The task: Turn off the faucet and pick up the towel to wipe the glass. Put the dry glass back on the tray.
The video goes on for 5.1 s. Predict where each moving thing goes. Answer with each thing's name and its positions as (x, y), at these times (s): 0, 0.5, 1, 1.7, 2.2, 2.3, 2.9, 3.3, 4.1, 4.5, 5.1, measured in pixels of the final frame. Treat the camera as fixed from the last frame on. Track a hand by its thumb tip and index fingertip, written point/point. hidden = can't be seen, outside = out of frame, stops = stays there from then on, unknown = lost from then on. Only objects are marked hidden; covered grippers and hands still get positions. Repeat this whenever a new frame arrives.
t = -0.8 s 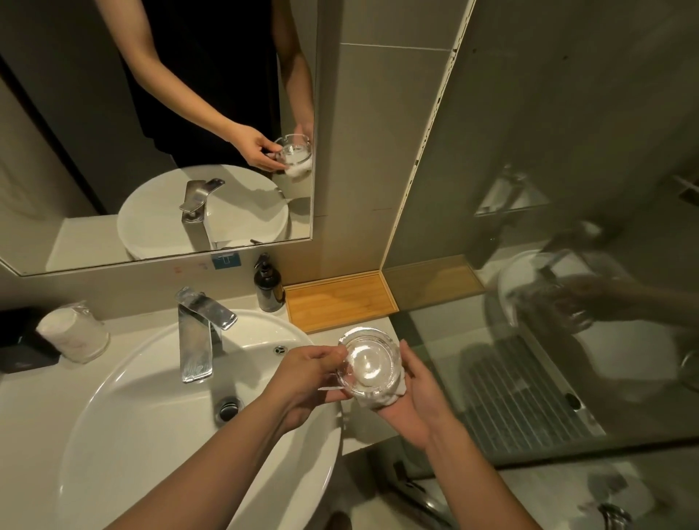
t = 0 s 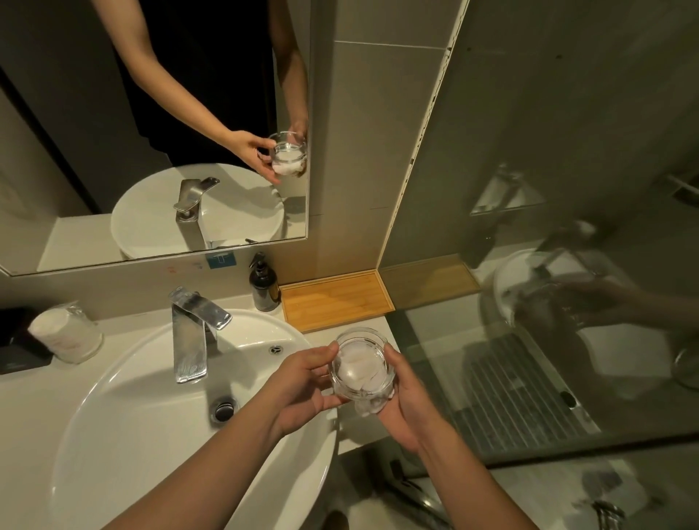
clear round glass: (363, 365) (353, 371) (351, 374) (358, 364) (361, 364) (363, 364) (372, 359) (383, 358) (378, 326) (343, 295) (319, 295)
small white towel: (367, 382) (354, 383) (353, 396) (360, 389) (361, 374) (363, 376) (337, 367) (336, 370) (366, 388) stops
left hand: (346, 352)/(351, 354) (335, 358)/(345, 359) (336, 365)/(344, 367) (344, 352)/(357, 360) (351, 355)/(363, 352) (349, 356)/(363, 357) (353, 349)/(342, 354) (335, 357)/(334, 350) (355, 317)/(361, 323) (324, 295)/(331, 299) (299, 291)/(305, 299)
right hand: (381, 343)/(359, 348) (372, 355)/(362, 362) (373, 364)/(365, 350) (381, 353)/(374, 339) (382, 354)/(375, 339) (383, 351)/(376, 338) (392, 347)/(387, 335) (404, 353)/(401, 343) (399, 322)/(398, 312) (361, 293)/(359, 294) (335, 289)/(330, 290)

